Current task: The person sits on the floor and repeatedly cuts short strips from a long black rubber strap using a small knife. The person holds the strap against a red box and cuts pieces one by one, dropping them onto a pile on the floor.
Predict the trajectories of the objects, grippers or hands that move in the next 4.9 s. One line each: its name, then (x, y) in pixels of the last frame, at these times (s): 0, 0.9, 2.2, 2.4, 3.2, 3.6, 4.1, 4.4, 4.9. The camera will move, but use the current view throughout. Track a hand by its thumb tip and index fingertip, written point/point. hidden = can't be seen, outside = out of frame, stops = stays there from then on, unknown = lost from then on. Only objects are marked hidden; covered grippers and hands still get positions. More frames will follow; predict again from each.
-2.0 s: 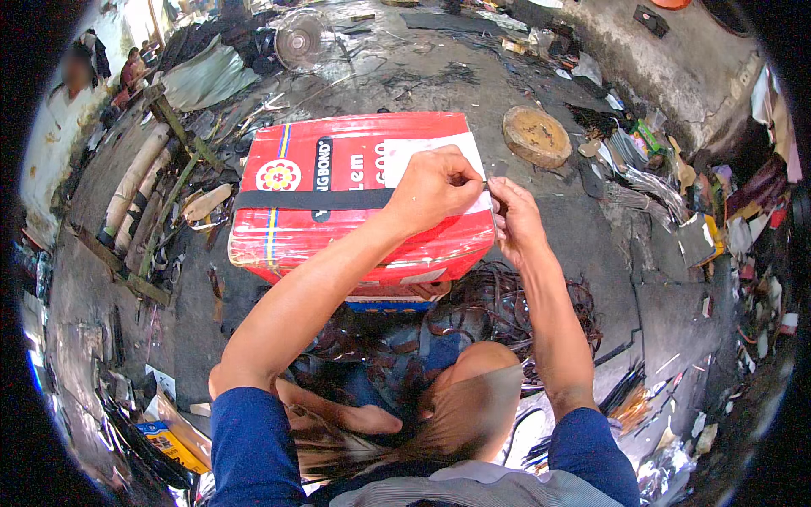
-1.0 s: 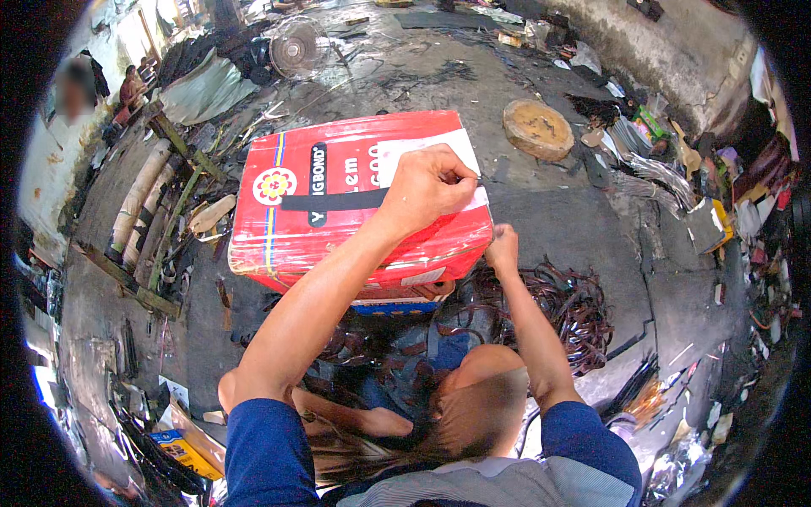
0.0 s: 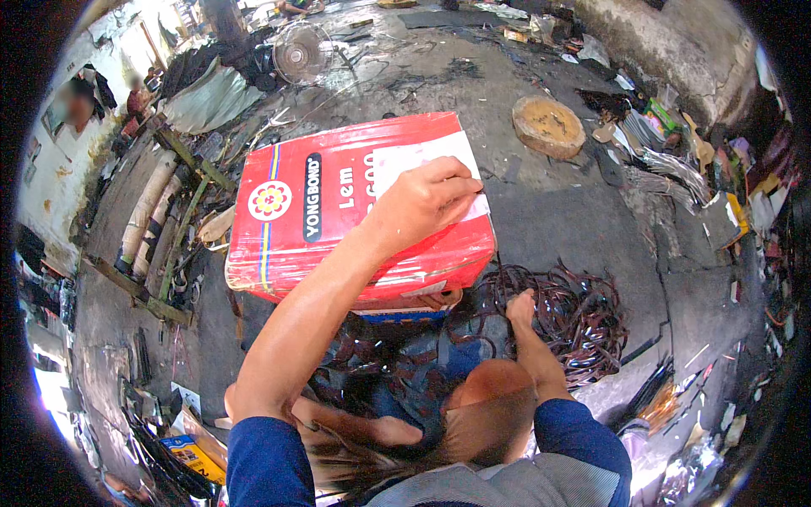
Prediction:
black rubber strip: hidden hidden (333, 216) (350, 221) (335, 211) (340, 207) (346, 212) (351, 211) (354, 215)
left hand: (467, 200)/(478, 188) (444, 337)/(442, 327) (216, 239)/(210, 233) (330, 178)/(320, 141) (450, 203)/(442, 193) (442, 191)/(439, 189) (463, 189)/(460, 184) stops
right hand: (516, 299)/(528, 293) (569, 305)/(571, 308) (462, 194)/(466, 190) (448, 193)/(452, 172) (473, 201)/(473, 189) (473, 186)/(477, 179) (480, 176)/(487, 186) (497, 169)/(494, 189) (485, 176)/(487, 182)

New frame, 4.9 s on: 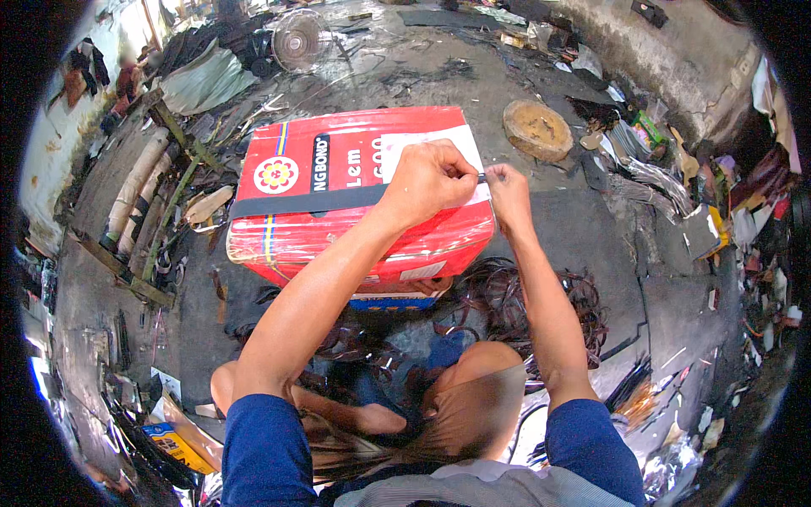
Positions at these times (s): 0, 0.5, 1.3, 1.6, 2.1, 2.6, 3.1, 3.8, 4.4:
black rubber strip: (355, 198) (480, 228) (497, 263) hidden hidden hidden hidden hidden hidden
black rubber strip: hidden hidden hidden hidden hidden (411, 295) (418, 291) (396, 299) (514, 193)
left hand: (469, 179)/(468, 177) (471, 179)/(473, 176) (467, 195)/(482, 184) (473, 222)/(483, 189) (370, 364)/(363, 356) (394, 245)/(428, 253) (386, 306)/(380, 313) (474, 370)/(415, 207) (381, 384)/(381, 370)
right hand: (483, 170)/(483, 176) (486, 265)/(489, 268) (511, 291)/(518, 289) (532, 309)/(535, 310) (541, 299)/(539, 298) (424, 313)/(432, 282) (449, 256)/(449, 256) (394, 298)/(398, 275) (669, 51)/(670, 47)

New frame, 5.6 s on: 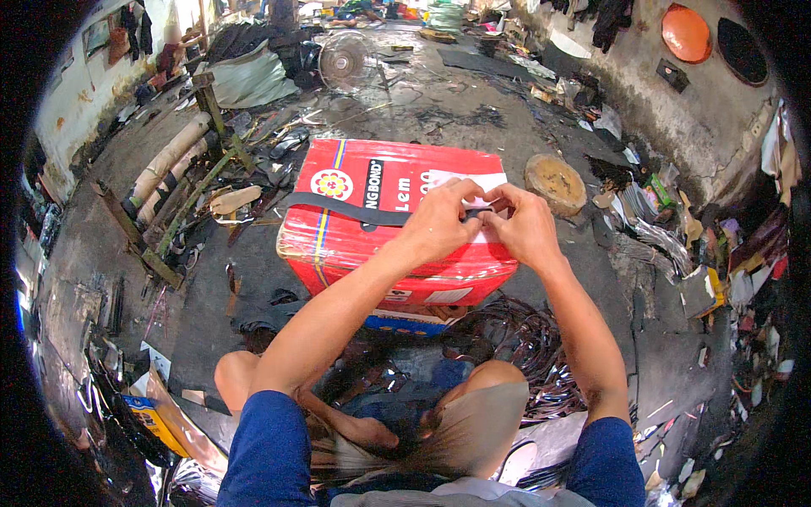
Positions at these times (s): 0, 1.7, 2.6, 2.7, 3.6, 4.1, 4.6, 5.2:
black rubber strip: (378, 217) (389, 209) (395, 217) (396, 215) (498, 298) (495, 314) hidden hidden
left hand: (481, 218)/(482, 192) (479, 216)/(477, 214) (498, 221)/(498, 218) (498, 219)/(497, 217) (503, 218)/(506, 216) (493, 230)/(508, 220) (397, 375)/(389, 358) (392, 328)/(381, 334)
right hand: (484, 216)/(489, 201) (501, 209)/(509, 212) (506, 191)/(511, 202) (506, 195)/(508, 205) (496, 327)/(498, 332) (508, 336)/(512, 338) (521, 341)/(521, 345) (447, 340)/(445, 302)

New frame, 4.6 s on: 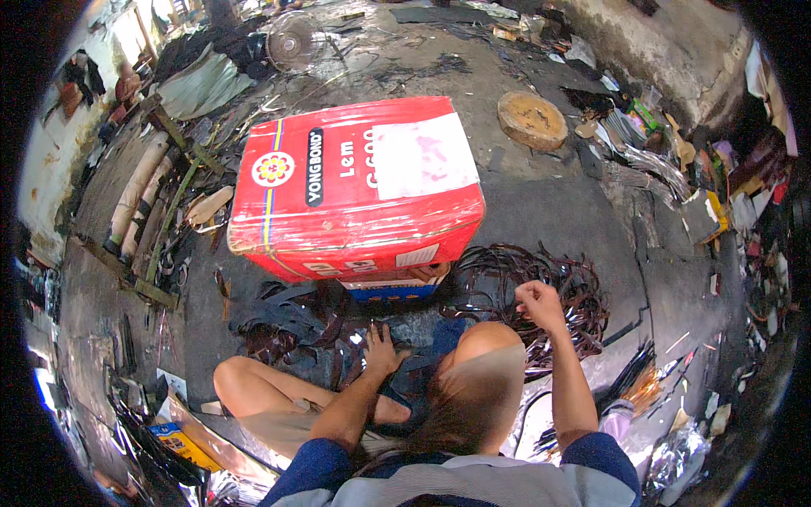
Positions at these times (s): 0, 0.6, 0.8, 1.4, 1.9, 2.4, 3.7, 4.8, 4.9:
black rubber strip: hidden (385, 334) (353, 312) (359, 295) (367, 289) (380, 255) (335, 181) (351, 185) (352, 190)
left hand: (399, 344)/(388, 328) (361, 304)/(354, 311) (349, 304)/(339, 313) (374, 318)/(351, 318) (342, 315)/(337, 321) (257, 309)/(241, 289) (448, 169)/(446, 160) (463, 167)/(461, 164) (468, 166)/(465, 164)
right hand: (520, 290)/(521, 294) (412, 311)/(403, 268) (364, 329)/(349, 271) (367, 277)/(364, 268) (366, 237)/(363, 245) (462, 233)/(465, 230) (464, 168)/(462, 158) (481, 153)/(482, 171) (486, 156)/(485, 173)

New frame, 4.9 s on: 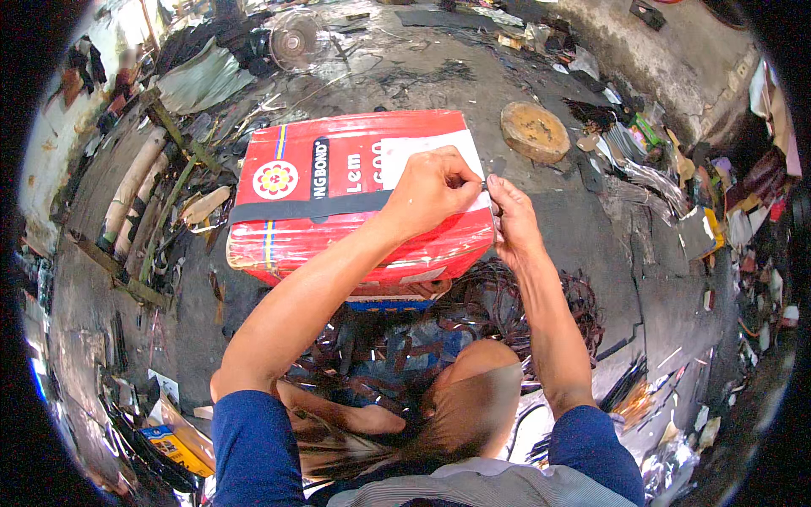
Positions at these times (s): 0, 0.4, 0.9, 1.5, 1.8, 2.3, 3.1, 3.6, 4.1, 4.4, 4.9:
black rubber strip: (352, 204) (352, 202) (372, 192) (501, 274) hidden hidden hidden hidden hidden hidden hidden
black rubber strip: hidden hidden hidden hidden hidden hidden (341, 241) (318, 201) (345, 199) stops
left hand: (473, 185)/(470, 182) (471, 184)/(469, 183) (466, 183)/(465, 180) (468, 188)/(470, 185) (449, 324)/(442, 318) (394, 355)/(387, 348) (223, 256)/(223, 262) (413, 178)/(408, 143) (454, 190)/(450, 178) (455, 190)/(452, 178) (453, 183)/(450, 179)
right hand: (491, 174)/(489, 191) (478, 142)/(486, 159) (479, 245)/(482, 254) (501, 295)/(507, 298) (540, 284)/(545, 290) (531, 280)/(532, 278) (472, 231)/(475, 228) (457, 182)/(460, 166) (476, 188)/(476, 178) (480, 189)/(477, 178) (476, 176)/(484, 166)

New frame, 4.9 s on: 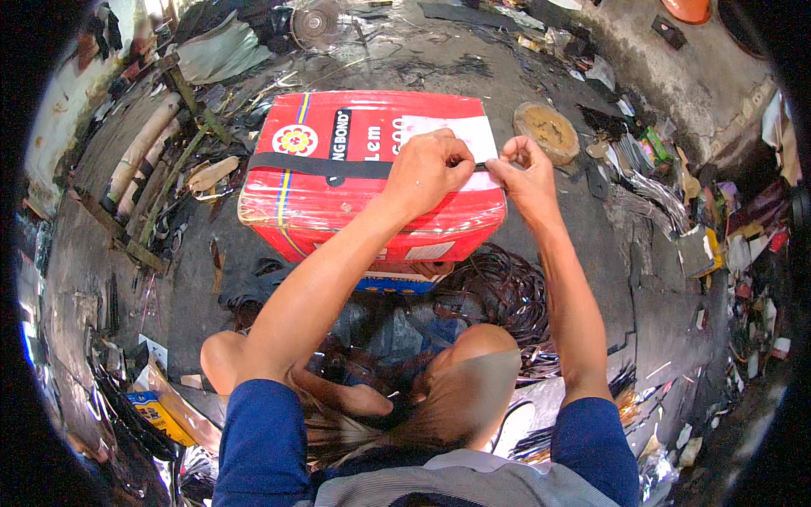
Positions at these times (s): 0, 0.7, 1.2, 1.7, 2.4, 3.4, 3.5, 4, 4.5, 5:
black rubber strip: (361, 169) (369, 172) (367, 169) (492, 209) (492, 265) hidden hidden hidden hidden hidden
black rubber strip: hidden hidden hidden hidden hidden (377, 327) (406, 310) (435, 261) (401, 289) (590, 236)
left hand: (469, 165)/(466, 161) (487, 165)/(486, 163) (483, 165)/(483, 162) (488, 163)/(489, 161) (487, 168)/(495, 164) (387, 353)/(383, 348) (402, 336)/(400, 333) (413, 287)/(412, 283) (377, 308)/(378, 306) (300, 327)/(298, 326)
right hand: (491, 161)/(500, 153) (511, 157)/(504, 171) (493, 156)/(494, 163) (480, 253)/(482, 261) (497, 282)/(501, 286) (551, 277)/(547, 276) (544, 273)/(540, 269) (427, 299)/(438, 294) (400, 326)/(425, 326) (621, 197)/(595, 192)

